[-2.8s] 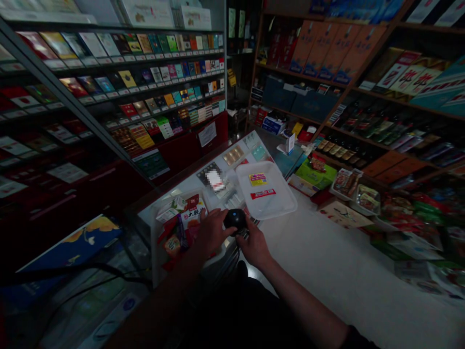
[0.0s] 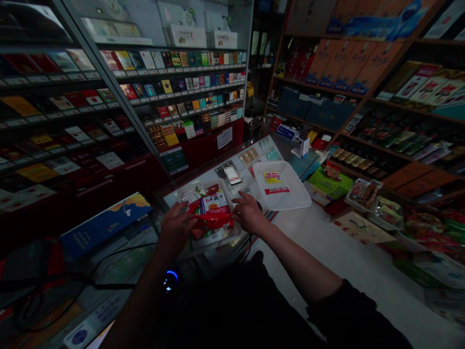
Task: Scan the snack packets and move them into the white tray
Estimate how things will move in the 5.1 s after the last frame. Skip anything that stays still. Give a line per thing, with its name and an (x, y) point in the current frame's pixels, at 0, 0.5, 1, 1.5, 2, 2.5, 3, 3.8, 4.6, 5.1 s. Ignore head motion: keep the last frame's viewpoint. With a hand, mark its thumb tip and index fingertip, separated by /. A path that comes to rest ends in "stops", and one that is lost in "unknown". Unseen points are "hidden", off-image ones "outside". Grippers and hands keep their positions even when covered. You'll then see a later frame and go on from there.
red snack packet: (214, 221) (223, 202) (232, 190) (236, 190) (238, 191) (241, 190) (245, 189) (250, 179) (248, 186) (248, 184)
left hand: (194, 218)/(196, 218) (205, 197)/(205, 199) (217, 183)/(217, 185) (222, 183)/(223, 186) (225, 184)/(225, 187) (227, 182)/(227, 184) (235, 177)/(235, 180) (247, 178)/(243, 181) stops
right hand: (234, 216)/(233, 216) (244, 194)/(241, 196) (252, 183)/(250, 185) (255, 183)/(253, 185) (256, 185)/(256, 186) (258, 185)/(257, 187) (259, 189)/(259, 190) (262, 188)/(260, 189) (261, 191)/(259, 190) (258, 191)/(256, 191)

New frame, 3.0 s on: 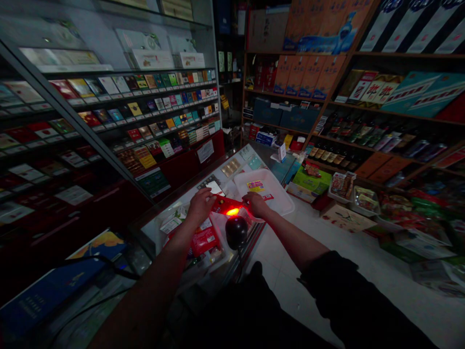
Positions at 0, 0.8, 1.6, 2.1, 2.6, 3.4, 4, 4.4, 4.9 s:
red snack packet: (228, 206) (231, 194) (232, 201) (231, 200) (235, 201) (246, 191) (264, 188) (269, 201) (265, 205)
left hand: (215, 197)/(215, 199) (226, 197)/(224, 199) (225, 199)/(222, 203) (224, 196)/(222, 200) (231, 198)/(228, 201) (226, 204)/(225, 201) (248, 198)/(249, 197) (255, 197)/(256, 199) (249, 199)/(248, 197)
right hand: (242, 204)/(242, 204) (244, 202)/(242, 204) (245, 205)/(243, 204) (241, 206)/(240, 206) (239, 193)/(239, 190) (253, 180)/(252, 184) (277, 179)/(276, 184) (285, 198)/(284, 200) (282, 195)/(280, 195)

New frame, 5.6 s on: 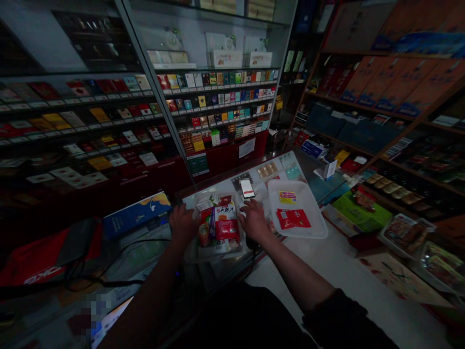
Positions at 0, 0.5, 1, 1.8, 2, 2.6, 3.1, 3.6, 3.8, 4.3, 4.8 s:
small white and green packet: (207, 202) (207, 202) (207, 202) (213, 200) (214, 199) (210, 195) (207, 197) (215, 193) (222, 196) (244, 193) (257, 196)
right hand: (240, 215)/(239, 211) (214, 207)/(219, 204) (212, 202)/(218, 200) (216, 204)/(220, 202) (216, 204)/(218, 204) (213, 203)/(211, 202) (207, 204)/(207, 199) (217, 200)/(216, 194) (224, 199)/(221, 194) (252, 200)/(245, 192) (264, 210)/(258, 190)

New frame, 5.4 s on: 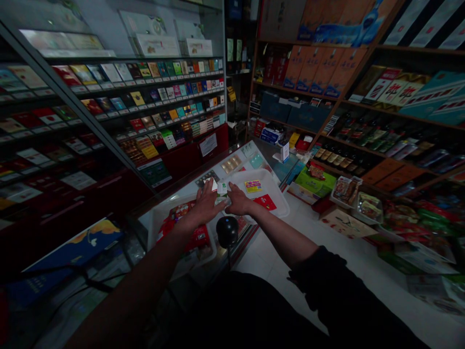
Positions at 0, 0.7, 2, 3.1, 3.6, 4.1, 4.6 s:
small white and green packet: (222, 194) (225, 195) (256, 177) (262, 180) (262, 176) stops
left hand: (224, 203)/(222, 191) (226, 199)/(224, 189) (264, 176)/(260, 177) (256, 178)/(248, 173) (204, 201)/(196, 192) unknown
right hand: (226, 213)/(221, 190) (221, 212)/(223, 190) (254, 186)/(256, 175) (264, 182)/(270, 173) (255, 182)/(259, 172) (212, 218)/(213, 201) (199, 240)/(200, 225)

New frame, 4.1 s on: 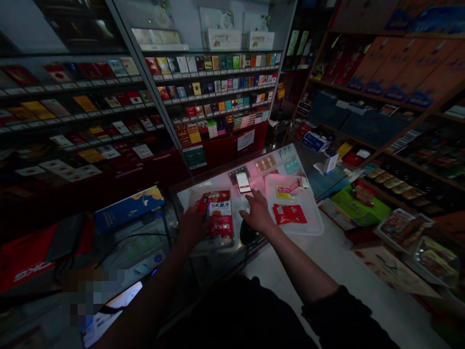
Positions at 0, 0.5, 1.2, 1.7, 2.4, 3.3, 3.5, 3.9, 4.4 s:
white and red snack packet with lettering: (220, 217) (219, 217) (216, 211) (229, 198) (248, 194) (257, 194) (265, 192) (284, 196) (290, 208)
right hand: (241, 212)/(245, 196) (226, 228)/(229, 214) (228, 214)/(227, 211) (240, 201)/(239, 204) (259, 198)/(258, 200) (268, 198)/(266, 200) (275, 196)/(274, 198) (296, 199)/(292, 201) (302, 207)/(299, 207)

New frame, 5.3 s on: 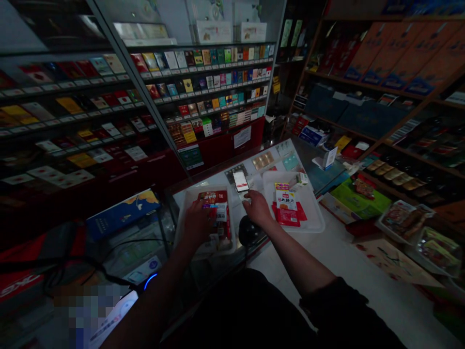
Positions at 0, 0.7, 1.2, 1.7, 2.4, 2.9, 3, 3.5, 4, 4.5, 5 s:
slim red and blue candy pack: (217, 207) (217, 207) (211, 208) (216, 216) (243, 205) (251, 203) (252, 203) (254, 208) (254, 209) (256, 210) (265, 209)
left hand: (213, 216)/(213, 212) (207, 227)/(208, 216) (209, 227)/(209, 218) (209, 223)/(210, 220) (230, 210)/(233, 211) (239, 205)/(241, 207) (241, 205)/(243, 208) (241, 208)/(246, 210) (243, 208)/(249, 209) (247, 209)/(250, 209) (256, 204)/(258, 205)
right hand: (244, 202)/(243, 197) (212, 211)/(211, 205) (212, 217)/(214, 203) (220, 209)/(220, 209) (252, 201)/(250, 203) (262, 202)/(259, 203) (263, 203)/(260, 203) (267, 207)/(264, 206) (268, 208)/(265, 208) (269, 212)/(267, 213) (278, 210)/(275, 209)

